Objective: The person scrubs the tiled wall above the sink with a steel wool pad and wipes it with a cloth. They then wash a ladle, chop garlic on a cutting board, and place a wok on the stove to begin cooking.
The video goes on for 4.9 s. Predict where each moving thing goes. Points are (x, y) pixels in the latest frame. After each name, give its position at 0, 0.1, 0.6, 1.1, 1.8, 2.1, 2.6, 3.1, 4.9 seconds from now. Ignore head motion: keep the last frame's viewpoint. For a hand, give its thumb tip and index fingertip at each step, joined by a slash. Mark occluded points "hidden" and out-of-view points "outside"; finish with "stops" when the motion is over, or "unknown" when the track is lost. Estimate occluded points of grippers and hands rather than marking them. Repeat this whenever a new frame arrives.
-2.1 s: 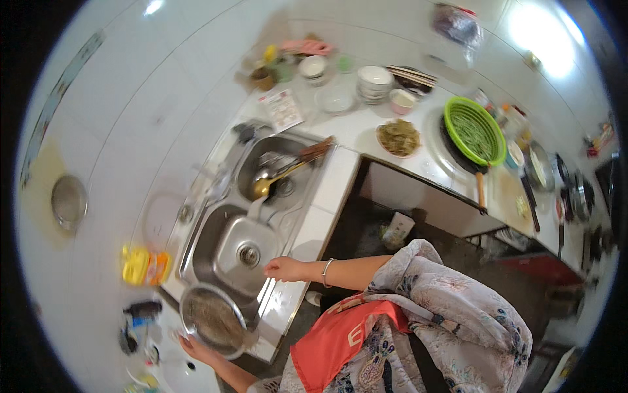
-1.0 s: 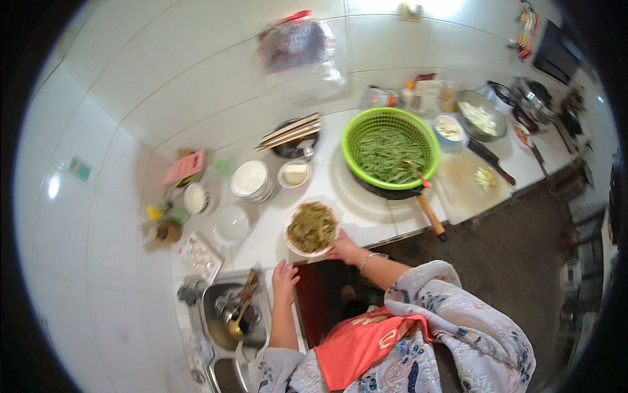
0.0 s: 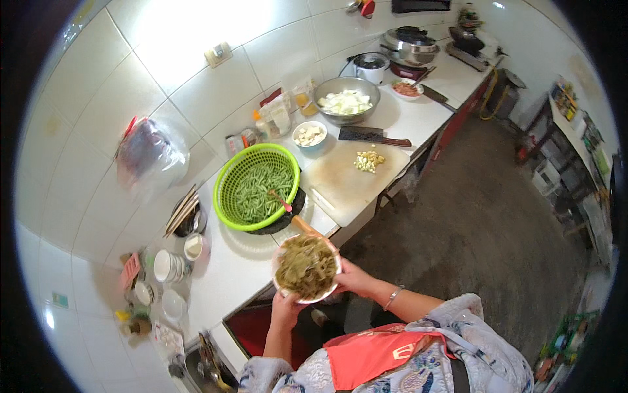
bowl of pickled greens: (307, 267) (330, 261) (388, 214) (357, 189) (329, 195) (276, 257) (231, 295) (221, 290) (221, 290)
gold spoon with red handle: (281, 200) (281, 200) (281, 200) (280, 201) (273, 238) (252, 329) outside outside outside
left hand: (299, 295)/(297, 279) (319, 289)/(317, 273) (366, 239)/(365, 230) (283, 215)/(294, 216) (292, 264)/(296, 261) (282, 341)/(282, 334) outside outside outside
right hand: (332, 279)/(324, 259) (354, 273)/(346, 252) (405, 227)/(397, 216) (381, 202)/(374, 192) (353, 205)/(342, 196) (304, 250)/(294, 244) (250, 282)/(247, 280) (223, 345)/(226, 345) outside

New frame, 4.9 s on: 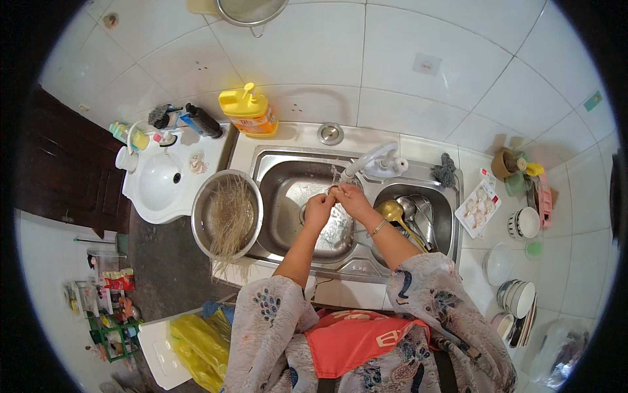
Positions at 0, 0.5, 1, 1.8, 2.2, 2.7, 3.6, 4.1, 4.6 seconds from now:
gold spoon with red handle: (332, 194) (321, 206) (334, 192) (319, 197) (329, 208) (364, 223) (511, 340) hidden hidden
left hand: (333, 196)/(331, 203) (328, 201)/(324, 202) (331, 198)/(332, 199) (321, 197)/(323, 194) (316, 198)/(319, 197) (313, 208)/(302, 194) (394, 226)/(389, 208) (452, 297)/(455, 284) (449, 320)/(449, 314)
right hand: (333, 191)/(332, 193) (328, 194)/(329, 193) (358, 183)/(357, 182) (385, 192)/(390, 180) (351, 227)/(350, 228) (378, 248)/(379, 249) (499, 350)/(495, 348) (510, 336)/(505, 333) (456, 351)/(457, 344)

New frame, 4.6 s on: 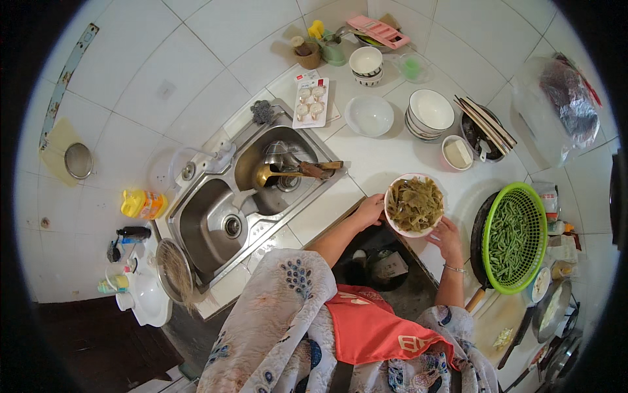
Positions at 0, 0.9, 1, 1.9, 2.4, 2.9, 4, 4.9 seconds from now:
bowl of pickled greens: (414, 204) (377, 227) (358, 233) (454, 329) (486, 348) (505, 376) (508, 363) (517, 371)
left hand: (388, 202)/(389, 198) (344, 223)/(348, 208) (325, 229)/(332, 212) (428, 314)/(443, 302) (475, 336)/(484, 327) (505, 368)/(508, 364) (507, 362)/(511, 349) (489, 256)/(489, 263)
right hand: (440, 221)/(437, 215) (400, 247)/(399, 236) (384, 252)/(381, 241) (448, 343)/(460, 329) (473, 360)/(478, 353) (490, 388)/(496, 382) (505, 379)/(507, 377) (518, 335)/(518, 330)

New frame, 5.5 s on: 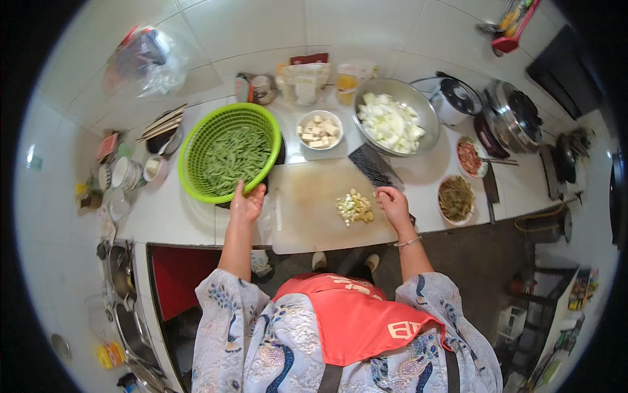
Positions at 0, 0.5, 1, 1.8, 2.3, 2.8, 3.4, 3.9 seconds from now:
hammered cleaver with wooden handle: (376, 169) (375, 175) (379, 180) (386, 181) (398, 187) (414, 199) (541, 234) (554, 216)
white plastic cutting board: (331, 206) (333, 206) (332, 208) (341, 216) (343, 221) (346, 228) (504, 246) (532, 220)
left hand: (240, 180)/(254, 181) (278, 204)/(270, 198) (277, 208)/(262, 201) (276, 216)/(270, 211) (274, 218)/(275, 212) (254, 227)/(249, 220) (428, 211)/(425, 204) (489, 196)/(488, 194)
right hand: (381, 194)/(380, 188) (395, 216)/(400, 212) (397, 221)/(399, 217) (402, 222)/(402, 219) (399, 227)/(399, 223) (406, 237)/(406, 231) (515, 264)/(515, 255) (538, 245)/(537, 241)

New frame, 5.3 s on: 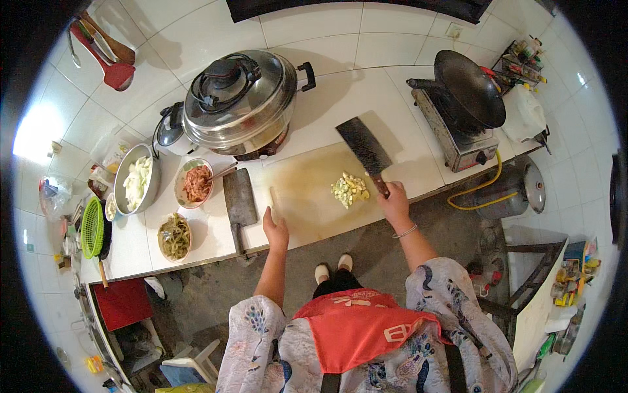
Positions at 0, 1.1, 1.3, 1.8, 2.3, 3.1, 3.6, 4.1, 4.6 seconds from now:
hammered cleaver with wooden handle: (365, 150) (371, 149) (371, 143) (376, 131) stops
white plastic cutting board: (322, 194) (354, 183) (355, 176) stops
large wok with black handles: (469, 89) (469, 89) (469, 89) (469, 89) (469, 89) (460, 94) (506, 132) (519, 180) (418, 216)
left hand: (281, 218)/(267, 207) (325, 219)/(316, 207) (317, 224)/(305, 212) (332, 208)/(321, 192) (401, 121)/(384, 105) (369, 91)/(367, 91) (396, 114)/(402, 117) (412, 160)/(416, 165) (303, 280)/(312, 276)
right hand: (381, 195)/(385, 187) (384, 190)/(387, 179) (376, 183)/(378, 175) (403, 173)/(404, 162) (499, 113)/(498, 109) (488, 75)/(479, 72) (550, 161)/(540, 156) (565, 210)/(554, 202) (477, 149)/(462, 156)

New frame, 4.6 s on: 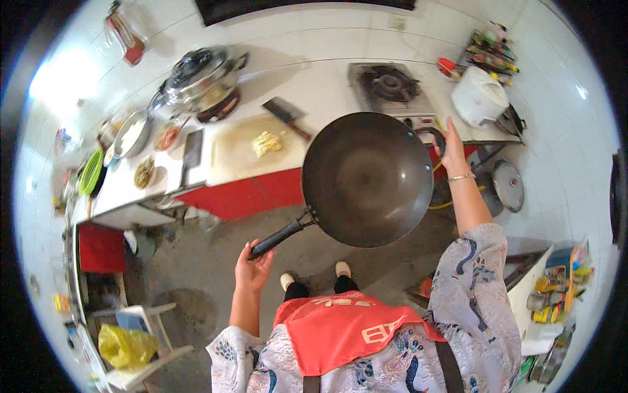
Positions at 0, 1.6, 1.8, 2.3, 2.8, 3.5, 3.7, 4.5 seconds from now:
green colander of green beans: (90, 172) (90, 172) (90, 172) (106, 183) (108, 182) (88, 191) (78, 214) (77, 265)
large wok with black handles: (367, 179) (87, 257) (77, 244) (83, 241) (82, 237) (80, 256) (78, 274) (76, 314)
left hand: (244, 245)/(256, 243) (97, 306)/(94, 306) (86, 290)/(84, 286) (80, 282)/(79, 280) (79, 277)/(78, 276) (84, 298)/(83, 298) (84, 313)/(84, 314) (87, 343)/(86, 345)
right hand: (448, 120)/(434, 132) (95, 201)/(96, 205) (84, 193)/(85, 196) (104, 189)/(113, 196) (108, 191)/(112, 192) (89, 200)/(90, 198) (79, 217)/(80, 216) (76, 259)/(82, 260)

